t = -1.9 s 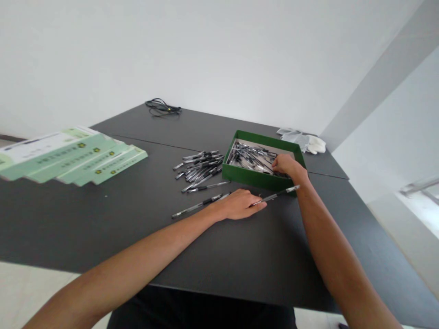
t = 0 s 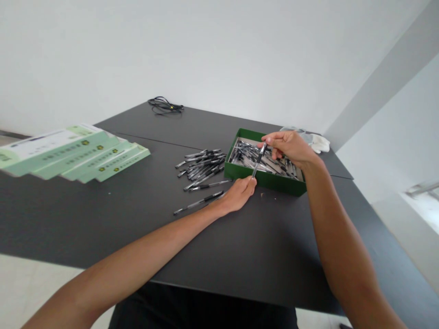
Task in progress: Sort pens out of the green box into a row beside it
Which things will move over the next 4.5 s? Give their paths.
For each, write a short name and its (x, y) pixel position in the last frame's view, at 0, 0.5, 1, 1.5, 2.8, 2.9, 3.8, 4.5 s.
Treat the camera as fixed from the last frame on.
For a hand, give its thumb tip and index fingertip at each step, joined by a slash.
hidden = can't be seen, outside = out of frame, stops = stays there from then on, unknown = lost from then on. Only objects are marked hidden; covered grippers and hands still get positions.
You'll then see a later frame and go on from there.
clear pen with black grip: (259, 161) (259, 162) (259, 160) (258, 161) (248, 168) (250, 169) (206, 212) hidden
left hand: (257, 178)/(252, 193) (258, 179)/(253, 193) (257, 178)/(253, 194) (258, 180)/(254, 195) (251, 175)/(253, 172) (251, 176)/(252, 175) (198, 217)/(206, 206) (207, 188)/(211, 162)
right hand: (264, 140)/(260, 143) (263, 142)/(262, 147) (266, 143)/(260, 141) (262, 146)/(257, 143) (256, 153)/(254, 153) (260, 147)/(251, 151) (268, 143)/(263, 148) (264, 149)/(260, 152)

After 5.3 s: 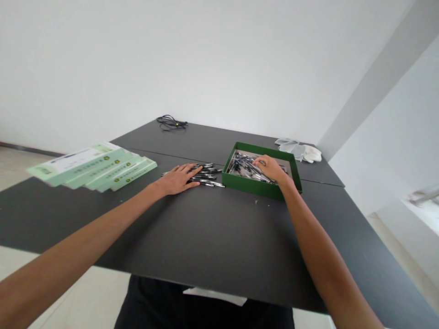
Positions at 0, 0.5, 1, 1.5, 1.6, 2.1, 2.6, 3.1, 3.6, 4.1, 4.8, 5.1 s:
pile of black pens: (201, 174) (194, 173) (190, 171) (182, 170) (182, 170) (182, 170) (191, 171) (192, 168) (199, 169) (212, 174) (214, 170) (214, 170)
clear pen with black grip: (213, 185) (212, 183) (212, 183) (213, 185) (215, 190) (207, 196) hidden hidden hidden hidden hidden hidden
left hand: (199, 182)/(202, 168) (195, 181)/(194, 167) (191, 178)/(191, 164) (212, 184)/(213, 183) (212, 188)/(214, 189) (203, 203)/(202, 205) (191, 183)/(190, 161) (201, 172)/(194, 161) (211, 172)/(203, 158) (206, 166)/(204, 156) (221, 185)/(212, 167) (222, 186)/(218, 167)
right hand: (257, 163)/(253, 166) (257, 164)/(253, 167) (256, 165)/(253, 167) (257, 165)/(253, 167) (257, 165)/(253, 167) (257, 165)/(253, 167) (257, 165)/(252, 167) (257, 166)/(252, 168) (257, 166)/(252, 168) (257, 166)/(252, 168) (257, 165)/(253, 166) (262, 171)/(262, 165)

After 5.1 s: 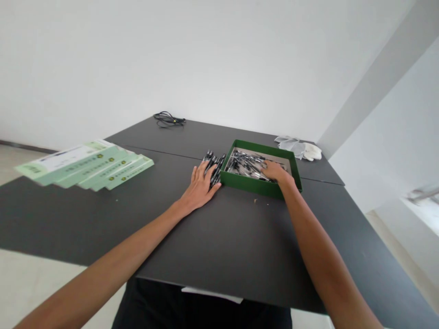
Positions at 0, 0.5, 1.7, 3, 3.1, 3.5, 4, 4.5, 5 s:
clear pen barrel with black grip: hidden hidden hidden (260, 160) (255, 167) (259, 208) (256, 194) (254, 187) (254, 187)
thin black ink refill: hidden hidden hidden hidden hidden hidden hidden (279, 141) (268, 158)
left hand: (220, 185)/(216, 166) (227, 186)/(234, 175) (223, 188)/(235, 176) (243, 184)/(250, 176) (245, 173)/(248, 165) (262, 205)/(256, 215) (261, 197)/(256, 206) (258, 191)/(258, 199) (257, 189)/(256, 199)
right hand: (261, 169)/(262, 163) (262, 174)/(264, 166) (268, 169)/(264, 167) (270, 154)/(272, 158) (265, 163)/(267, 165) (270, 172)/(268, 173) (272, 175)/(272, 175) (282, 142)/(282, 144) (275, 140)/(277, 142)

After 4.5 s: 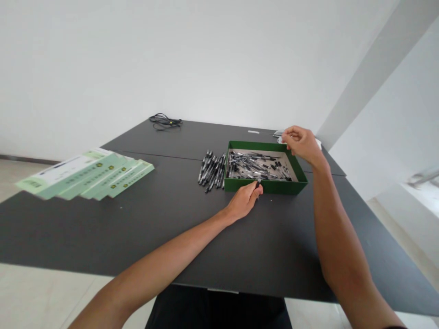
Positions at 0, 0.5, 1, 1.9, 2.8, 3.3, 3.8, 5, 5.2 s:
thin black ink refill: (280, 137) (271, 156) (266, 161) (264, 163) hidden hidden hidden hidden hidden
right hand: (283, 138)/(283, 139) (278, 138)/(279, 139) (270, 146)/(272, 147) (267, 150)/(270, 150) (267, 156)/(266, 153) (275, 161)/(273, 161) (268, 177)/(268, 176) (273, 156)/(269, 157) (275, 159)/(269, 160)

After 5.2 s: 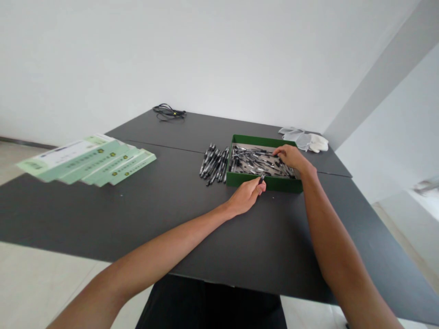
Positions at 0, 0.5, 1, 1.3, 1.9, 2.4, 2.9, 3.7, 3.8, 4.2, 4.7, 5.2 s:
small silver pen tip: hidden hidden hidden hidden hidden (265, 159) (261, 166) (260, 174) (261, 173) (261, 172) stops
right hand: (279, 155)/(273, 156) (276, 168)/(274, 166) (280, 169)/(277, 164) (280, 170)/(278, 168) (278, 164)/(278, 164) (268, 158)/(266, 156) (263, 169)/(260, 169) (260, 177)/(266, 179) (257, 177)/(267, 181) (265, 179)/(259, 179) (253, 178)/(264, 181) (265, 179)/(259, 176)

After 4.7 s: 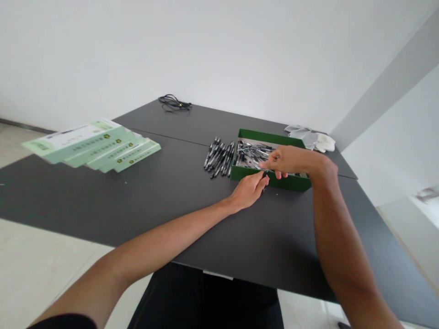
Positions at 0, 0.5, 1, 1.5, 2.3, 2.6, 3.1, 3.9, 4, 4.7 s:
clear pen barrel with black grip: (264, 175) (265, 174) (268, 174) (269, 182) (268, 188) (268, 189) (269, 188) (268, 183) stops
small silver pen tip: (269, 166) (270, 165) (274, 169) (276, 181) (275, 189) (275, 190) (276, 187) (277, 182) (275, 178) (276, 178)
left hand: (269, 178)/(266, 186) (268, 177)/(267, 185) (270, 179)/(267, 187) (269, 185)/(265, 188) (271, 192)/(264, 196) (271, 192)/(265, 196) (271, 191)/(264, 195) (272, 188)/(264, 192) (272, 186)/(266, 189) (272, 185)/(269, 187)
right hand: (260, 172)/(271, 176) (273, 173)/(266, 170) (278, 174)/(280, 160) (276, 187)/(273, 180) (275, 191)/(278, 195) (278, 186)/(284, 200) (276, 190)/(280, 200) (304, 175)/(298, 182) (301, 175)/(297, 177) (294, 175)/(292, 182)

